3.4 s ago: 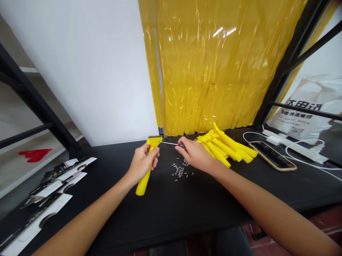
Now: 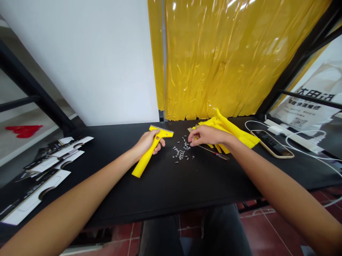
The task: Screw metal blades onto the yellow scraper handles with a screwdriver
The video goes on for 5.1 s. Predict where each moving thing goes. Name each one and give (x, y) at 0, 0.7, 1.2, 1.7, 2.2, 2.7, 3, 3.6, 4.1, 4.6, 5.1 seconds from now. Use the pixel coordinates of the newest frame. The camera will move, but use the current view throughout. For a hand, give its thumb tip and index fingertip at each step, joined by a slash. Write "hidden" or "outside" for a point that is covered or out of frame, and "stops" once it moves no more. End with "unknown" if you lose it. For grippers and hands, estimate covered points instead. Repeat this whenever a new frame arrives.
yellow scraper with metal blade: (150, 151) (155, 156) (161, 142) (164, 142) (165, 143) (167, 139) (163, 133) (157, 150) (162, 157) stops
left hand: (162, 129)/(163, 140) (169, 141)/(171, 138) (172, 138)/(174, 130) (171, 142)/(172, 136) (171, 145)/(173, 139) (169, 144)/(180, 136) (166, 139)/(173, 131) (170, 136)/(167, 133) (178, 143)/(177, 140) (180, 144)/(179, 142) (180, 145)/(178, 142)
right hand: (191, 145)/(190, 143) (181, 140)/(179, 140) (189, 127)/(186, 126) (179, 140)/(177, 141) (177, 143)/(179, 133) (178, 136)/(178, 137) (190, 137)/(189, 137) (188, 143)/(187, 144) (186, 132)/(183, 130) (180, 139)/(177, 142) (178, 140)/(178, 141)

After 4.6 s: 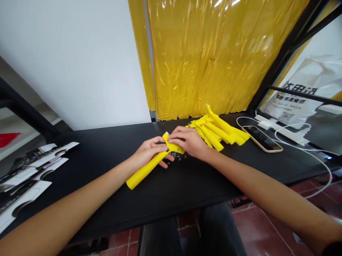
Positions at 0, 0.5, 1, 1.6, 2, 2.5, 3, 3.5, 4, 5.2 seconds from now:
small red-handled screwdriver: hidden hidden hidden hidden hidden hidden hidden (201, 148) (214, 146) (204, 149)
left hand: (170, 146)/(169, 143) (170, 147)/(168, 143) (169, 146)/(168, 143) (170, 146)/(169, 144) (171, 147)/(168, 144) (172, 148)/(170, 145) (168, 145)/(167, 142) (165, 141)/(162, 141) stops
right hand: (169, 140)/(167, 143) (168, 141)/(169, 142) (169, 142)/(168, 143) (168, 143)/(167, 142) (170, 142)/(170, 143) (169, 146)/(171, 144) (178, 132)/(182, 137) (192, 153)/(194, 152) (208, 147)/(211, 148) (206, 141)/(208, 148)

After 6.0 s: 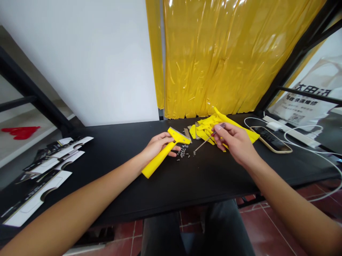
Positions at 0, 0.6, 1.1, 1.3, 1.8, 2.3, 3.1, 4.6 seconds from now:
small red-handled screwdriver: (208, 139) (190, 122) (190, 124) (190, 124) (190, 125) stops
small silver screw: (194, 153) (176, 136) (176, 139) (175, 139) (176, 139) (175, 139) hidden hidden
left hand: (175, 139)/(174, 137) (176, 145)/(178, 141) (179, 143)/(179, 142) (179, 144)/(179, 142) (179, 143)/(180, 143) (179, 143)/(179, 142) stops
right hand: (216, 127)/(215, 134) (196, 111)/(195, 117) (196, 113)/(194, 119) (196, 113)/(194, 119) (196, 114)/(193, 120) (196, 118)/(194, 121) (196, 120)/(194, 123) (195, 121)/(192, 124)

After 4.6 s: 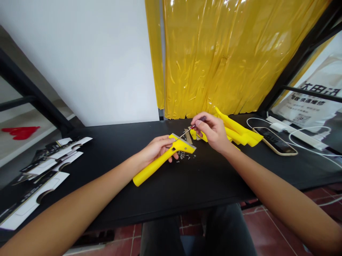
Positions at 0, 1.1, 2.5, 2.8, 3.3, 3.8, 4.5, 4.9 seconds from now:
yellow scraper with metal blade: (161, 161) (161, 160) (161, 160) (161, 160) (161, 161) (154, 150) (150, 146) (150, 145)
small red-handled screwdriver: (191, 128) (189, 129) (191, 128) (190, 128) (190, 131) (183, 131) (179, 131) (178, 133)
left hand: (177, 141)/(178, 141) (176, 139)/(175, 141) (176, 140)/(177, 142) (176, 140)/(177, 142) (178, 141)/(179, 144) (166, 127)/(164, 129) (158, 127)/(158, 125) (159, 131)/(158, 125)
right hand: (195, 122)/(192, 125) (192, 126)/(190, 126) (192, 126)/(190, 127) (191, 128)/(190, 128) (186, 131)/(191, 132) (183, 136)/(190, 136) (181, 133)/(180, 135) (179, 136)/(181, 138)

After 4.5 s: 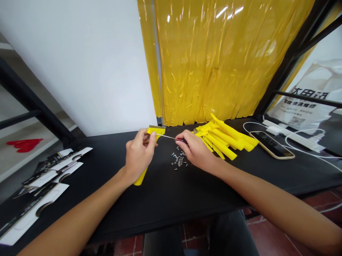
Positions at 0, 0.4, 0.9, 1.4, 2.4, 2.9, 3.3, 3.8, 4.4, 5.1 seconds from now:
yellow scraper with metal blade: (148, 155) (147, 154) (146, 156) (146, 155) (148, 155) (147, 154) (147, 154) (147, 155) (148, 155) (123, 148)
small red-handled screwdriver: (175, 139) (175, 141) (176, 142) (175, 142) (175, 142) (176, 143) (176, 142) (175, 140) (175, 142) (212, 122)
left hand: (155, 136)/(155, 134) (156, 140)/(155, 134) (157, 139)/(156, 139) (158, 139)/(156, 138) (158, 139)/(157, 135) (157, 138)/(156, 134) (158, 139)/(158, 135) (157, 139)/(158, 135) (157, 139)/(157, 135) (133, 135)/(130, 127)
right hand: (178, 141)/(176, 143) (176, 144)/(177, 145) (178, 140)/(179, 149) (175, 144)/(177, 147) (175, 144)/(178, 150) (177, 141)/(179, 150) (177, 141)/(179, 149) (176, 143)/(178, 148) (175, 142)/(181, 152) (205, 125)/(208, 125)

